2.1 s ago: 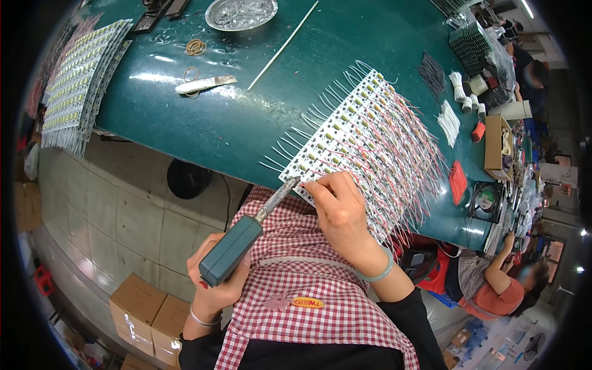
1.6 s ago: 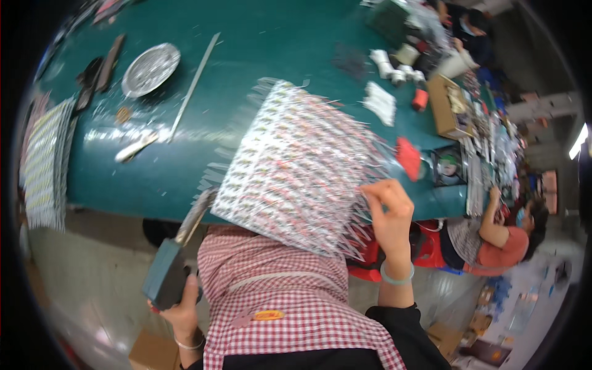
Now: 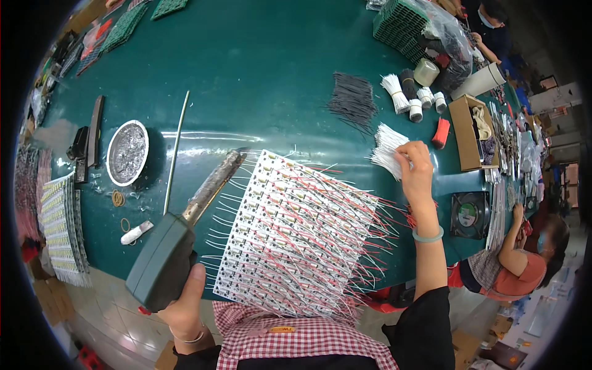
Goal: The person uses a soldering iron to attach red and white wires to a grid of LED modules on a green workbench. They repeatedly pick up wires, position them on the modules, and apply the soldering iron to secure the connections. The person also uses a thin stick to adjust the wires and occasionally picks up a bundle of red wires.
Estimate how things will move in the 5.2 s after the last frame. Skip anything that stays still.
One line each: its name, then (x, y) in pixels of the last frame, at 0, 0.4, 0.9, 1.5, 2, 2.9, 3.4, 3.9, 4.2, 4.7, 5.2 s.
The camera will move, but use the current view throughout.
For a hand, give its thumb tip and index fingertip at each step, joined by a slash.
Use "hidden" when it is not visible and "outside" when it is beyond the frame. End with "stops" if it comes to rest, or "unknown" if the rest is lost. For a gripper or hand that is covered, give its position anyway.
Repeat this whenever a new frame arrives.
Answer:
dark green soldering iron: (176, 239) (185, 228) (196, 227) (229, 217) (240, 215) (224, 220) (230, 230) (235, 230) (233, 231) (227, 234) (225, 241)
small bunch of white wires: (394, 154) (361, 143) (308, 146) (284, 163) (284, 163) (285, 161) (280, 174) (280, 174) (280, 174) (281, 174) (277, 187)
left hand: (190, 267)/(164, 244) (203, 257)/(179, 232) (214, 257)/(189, 228) (237, 240)/(227, 225) (243, 240)/(238, 230) (237, 242)/(226, 228) (237, 251)/(228, 238) (240, 250)/(232, 241) (239, 252)/(231, 244) (235, 258)/(226, 244) (232, 263)/(223, 250)
right hand: (398, 155)/(399, 151) (373, 155)/(367, 146) (325, 161)/(315, 148) (300, 180)/(289, 163) (300, 181)/(289, 163) (300, 182)/(289, 164) (295, 192)/(284, 173) (295, 191)/(285, 173) (297, 193)/(284, 174) (295, 192)/(285, 173) (292, 204)/(280, 186)

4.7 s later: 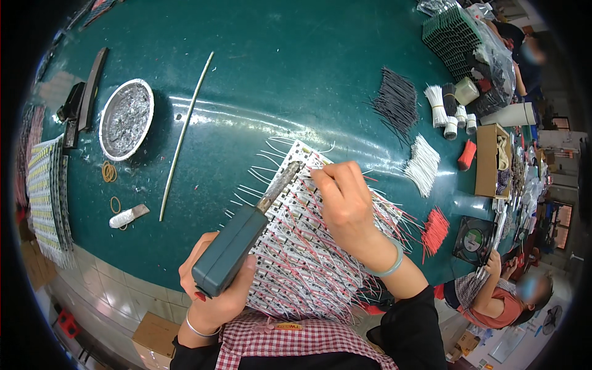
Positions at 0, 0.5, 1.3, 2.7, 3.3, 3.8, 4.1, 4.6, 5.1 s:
dark green soldering iron: (240, 233) (236, 241) (243, 240) (235, 253) (230, 256) (226, 258) (225, 264) (229, 265) (231, 263)
small bunch of white wires: (311, 170) (303, 184) (302, 183) (296, 195) (295, 196) (297, 204) (289, 210) stops
left hand: (247, 262)/(239, 245) (243, 267)/(234, 251) (245, 264)/(238, 256) (238, 276)/(231, 265) (237, 279)/(228, 267) (234, 282)/(226, 268) (233, 284)/(224, 272) (233, 285)/(226, 275) (234, 284)/(226, 278)
right hand: (322, 193)/(317, 171) (316, 205)/(308, 185) (317, 205)/(307, 186) (307, 216)/(300, 199) (307, 216)/(299, 198) (309, 220)/(303, 205) (304, 229)/(295, 213) stops

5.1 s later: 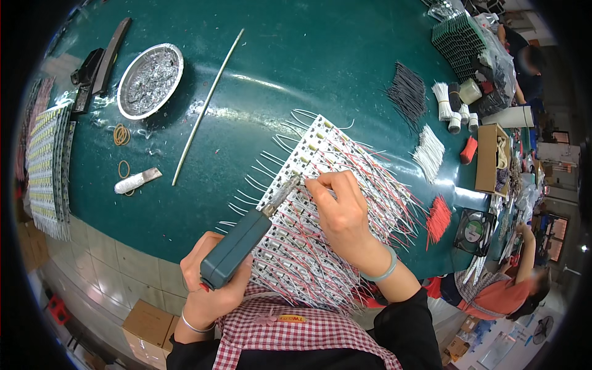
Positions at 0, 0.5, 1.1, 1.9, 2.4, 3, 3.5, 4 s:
dark green soldering iron: (245, 233) (244, 233) (105, 251) (213, 242) (236, 247) (239, 246) (233, 247) (239, 245)
small bunch of white wires: (305, 179) (305, 179) (307, 180) (302, 197) (299, 193) stops
left hand: (246, 256)/(239, 248) (246, 255)/(239, 247) (134, 255)/(118, 234) (226, 269)/(213, 249) (239, 268)/(235, 257) (238, 267)/(234, 260) (238, 269)/(231, 259) (240, 265)/(235, 257)
right hand: (320, 200)/(311, 182) (320, 201)/(311, 181) (320, 199)/(311, 180) (316, 208)/(309, 199) (311, 210)/(305, 196) stops

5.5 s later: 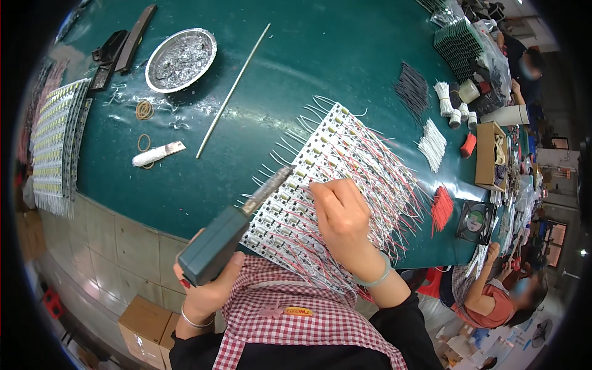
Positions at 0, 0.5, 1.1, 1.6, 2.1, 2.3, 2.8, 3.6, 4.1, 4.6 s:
dark green soldering iron: (226, 229) (248, 231) (243, 233) (236, 235) (235, 243) (238, 244) (243, 242) (233, 243) (226, 245) (232, 253)
small bunch of white wires: (309, 185) (308, 183) (308, 182) (311, 187) (301, 194) (301, 193) (301, 192) (302, 192) (306, 214) (295, 206)
left hand: (239, 255)/(227, 235) (251, 253)/(247, 244) (249, 254)/(244, 246) (243, 259)/(237, 245) (241, 265)/(236, 253) (243, 265)/(238, 254) (242, 263)/(240, 256) (238, 265)/(233, 253) (233, 268)/(225, 254) (236, 275)/(231, 264)
right hand: (321, 199)/(315, 187) (320, 198)/(313, 184) (319, 199)/(314, 183) (322, 201)/(318, 189) (313, 207)/(307, 195) (313, 206)/(307, 196) (314, 206)/(307, 194) (315, 208)/(308, 195) (323, 228)/(314, 215) (309, 217)/(300, 207)

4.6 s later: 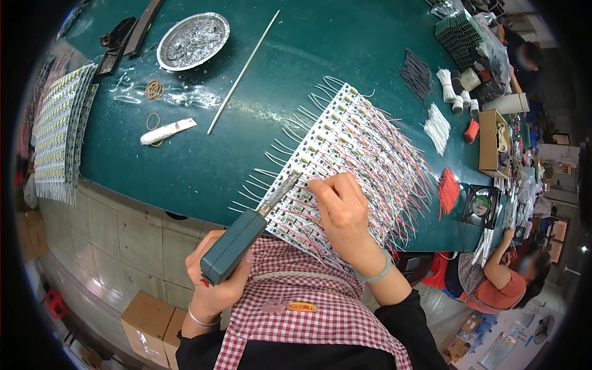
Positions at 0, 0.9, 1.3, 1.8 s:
dark green soldering iron: (242, 232) (240, 232) (238, 232) (229, 238)
small bunch of white wires: (307, 183) (308, 181) (310, 182) (302, 198)
right hand: (321, 195)/(313, 184) (322, 195)/(313, 183) (325, 195)/(318, 186) (319, 209)/(311, 198)

